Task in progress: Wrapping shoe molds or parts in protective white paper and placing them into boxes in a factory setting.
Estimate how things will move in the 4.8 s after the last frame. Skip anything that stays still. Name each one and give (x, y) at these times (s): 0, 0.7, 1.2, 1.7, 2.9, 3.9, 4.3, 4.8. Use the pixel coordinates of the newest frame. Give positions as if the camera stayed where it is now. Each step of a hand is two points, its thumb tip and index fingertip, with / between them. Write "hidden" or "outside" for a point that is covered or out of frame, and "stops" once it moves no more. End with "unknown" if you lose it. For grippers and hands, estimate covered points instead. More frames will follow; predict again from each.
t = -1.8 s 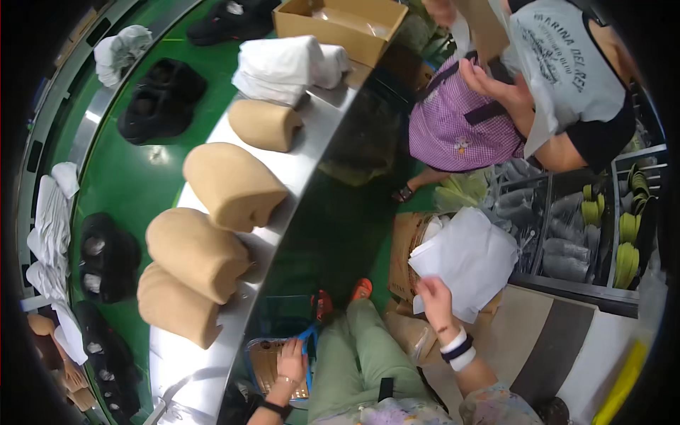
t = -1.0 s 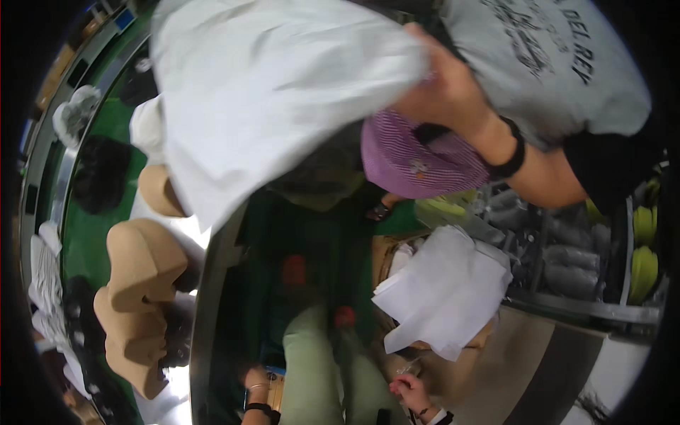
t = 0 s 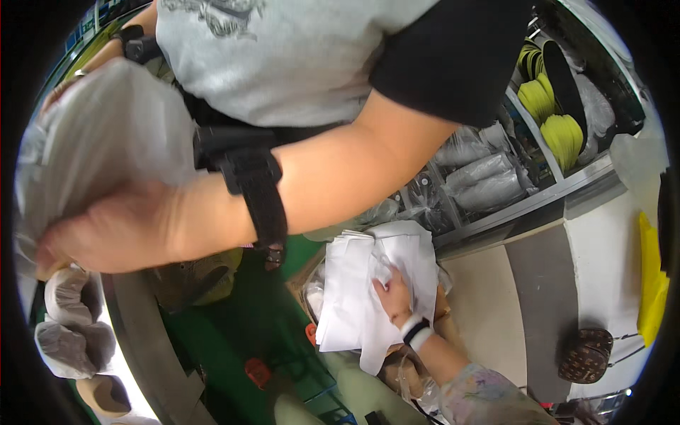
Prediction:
white tissue paper sheet: (382, 297) outside outside outside outside outside stops
stack of nested tan shoe forms: hidden (449, 344) (449, 344) (449, 344) (449, 344) (466, 343) (480, 351) (427, 424)
left hand: (253, 402)/(250, 399) outside outside outside outside (387, 388)/(383, 388) (391, 382)/(393, 385) outside
right hand: (377, 279)/(388, 271) outside outside outside/(456, 409) (453, 373)/(467, 356) (467, 360)/(484, 342) (491, 376)/(503, 353) (470, 417)/(475, 388)

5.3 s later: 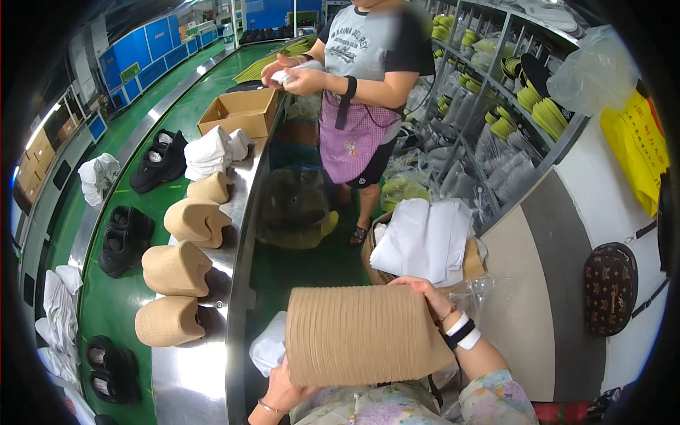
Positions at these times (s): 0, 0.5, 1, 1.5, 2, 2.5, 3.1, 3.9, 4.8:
stack of nested tan shoe forms: (363, 335) (345, 363) (346, 381) (350, 378) (346, 364) (319, 381) (317, 381) (315, 381) (337, 379)
left hand: (321, 385)/(312, 366) (268, 372)/(264, 362) (342, 329)/(343, 329) (340, 344)/(347, 327) (339, 352)/(345, 335) (328, 361)/(332, 340) (333, 364)/(338, 343) (332, 360)/(334, 343) (334, 332)/(325, 318)
right hand: (414, 283)/(391, 288) (371, 321)/(356, 322) (357, 328)/(353, 327) (359, 344)/(353, 325) (347, 347)/(349, 333) (342, 353)/(339, 338) (343, 335)/(344, 339) (332, 335)/(339, 337) (139, 359)/(141, 342)

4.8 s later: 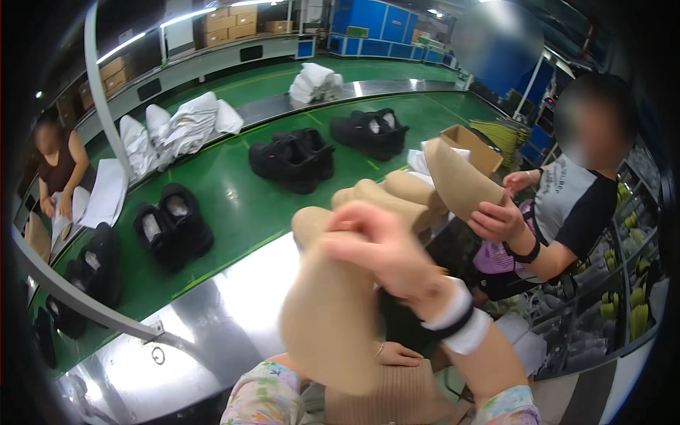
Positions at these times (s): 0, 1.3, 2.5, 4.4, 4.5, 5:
stack of nested tan shoe forms: (385, 395) (377, 393) (382, 394) (370, 390) (376, 388) (367, 383)
tan cardboard shoe form: (331, 313) (248, 305) (248, 305) hidden hidden hidden
left hand: (405, 359)/(403, 344) (408, 367)/(399, 358) (407, 366)/(403, 353) (400, 359)/(408, 348) (402, 360)/(408, 349) (414, 364)/(406, 356)
right hand: (325, 248)/(329, 235) (414, 359)/(406, 358) (415, 347)/(417, 351) (225, 249)/(244, 243) (250, 260)/(257, 253) (414, 353)/(414, 354)

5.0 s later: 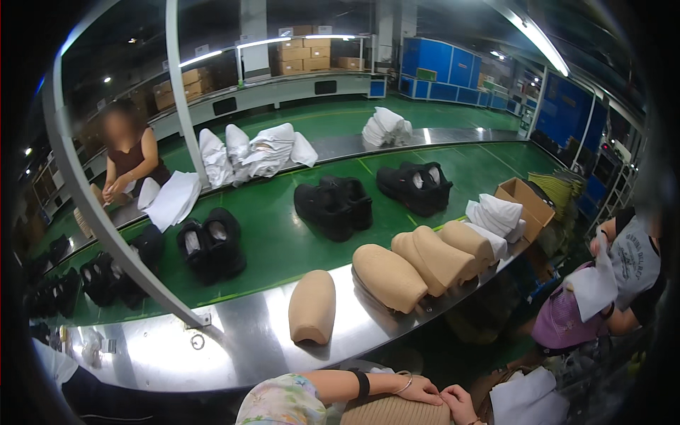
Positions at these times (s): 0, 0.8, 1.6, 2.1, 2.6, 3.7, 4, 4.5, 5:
stack of nested tan shoe forms: (393, 413) (383, 423) outside outside outside outside outside outside outside
tan cardboard shoe form: hidden hidden hidden hidden hidden outside outside (331, 325) (304, 306)
left hand: (440, 404)/(436, 398) (427, 400)/(425, 398) (424, 398)/(423, 404) (406, 396)/(411, 396) (419, 402)/(415, 398) (428, 421)/(424, 415) (424, 404)/(417, 405) (424, 405)/(417, 408) (414, 394)/(414, 401)
right hand: (444, 395)/(443, 396) (463, 410)/(461, 413) (310, 257)/(322, 259) (343, 344)/(346, 342) (423, 393)/(419, 397) (448, 415)/(447, 417) (476, 413)/(473, 417) (332, 256)/(339, 265) (346, 299)/(354, 301)

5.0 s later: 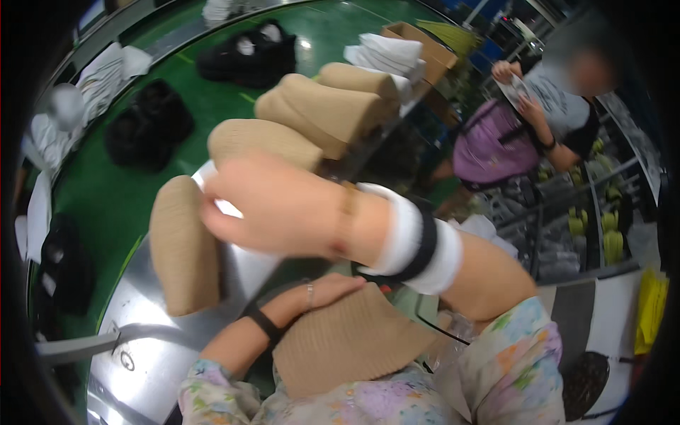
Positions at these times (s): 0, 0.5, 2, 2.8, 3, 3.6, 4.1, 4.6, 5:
stack of nested tan shoe forms: (351, 340) (359, 346) (361, 329) (355, 334) (347, 339) (359, 348) (338, 334) (352, 326) (328, 340)
tan cardboard shoe form: hidden hidden (181, 250) (141, 301) stops
tan cardboard shoe form: hidden hidden hidden hidden hidden hidden (432, 315) (237, 259) (194, 265)
left hand: (362, 285)/(364, 290) (373, 289)/(370, 290) (373, 278)/(375, 287) (354, 281)/(360, 274) (358, 285)/(369, 288) (376, 297)/(372, 300) (359, 284)/(368, 290) (351, 283)/(358, 284) (351, 286)/(357, 272)
right hand: (220, 215)/(233, 210) (372, 283)/(371, 289) (143, 197)/(162, 185) (154, 210)/(167, 200) (356, 257)/(356, 255) (374, 291)/(375, 296) (441, 247)/(444, 260) (197, 184)/(218, 185) (161, 217)/(169, 206)

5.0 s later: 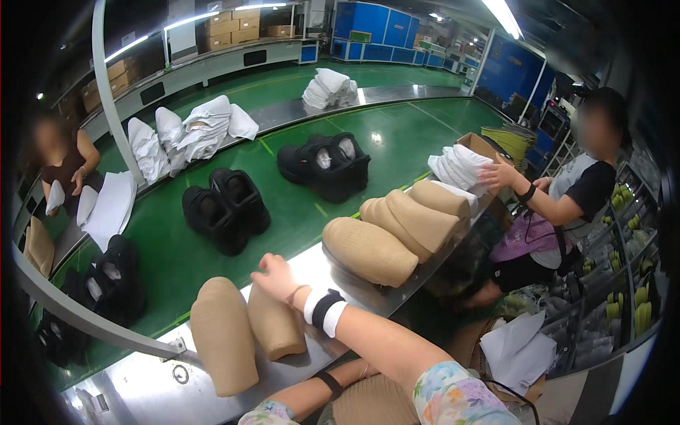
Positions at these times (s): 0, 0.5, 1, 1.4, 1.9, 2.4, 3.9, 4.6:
stack of nested tan shoe forms: (374, 404) (394, 401) (405, 406) (395, 401) (410, 409) (390, 402) stops
tan cardboard shoe form: hidden hidden hidden (451, 414) (411, 337) (328, 316) stops
tan cardboard shoe form: hidden hidden hidden hidden hidden hidden (503, 364) (278, 311)
left hand: (406, 361)/(411, 351) (410, 358)/(412, 359) (425, 370)/(425, 372) (425, 363)/(426, 368) (421, 370)/(424, 364) (409, 357)/(415, 359) (414, 363)/(413, 371) (420, 358)/(421, 363)
right hand: (255, 272)/(262, 265) (413, 353)/(412, 353) (430, 358)/(423, 369) (458, 365)/(451, 376) (406, 270)/(407, 274) (291, 278)/(294, 264) (512, 323)/(509, 324) (251, 270)/(259, 264)

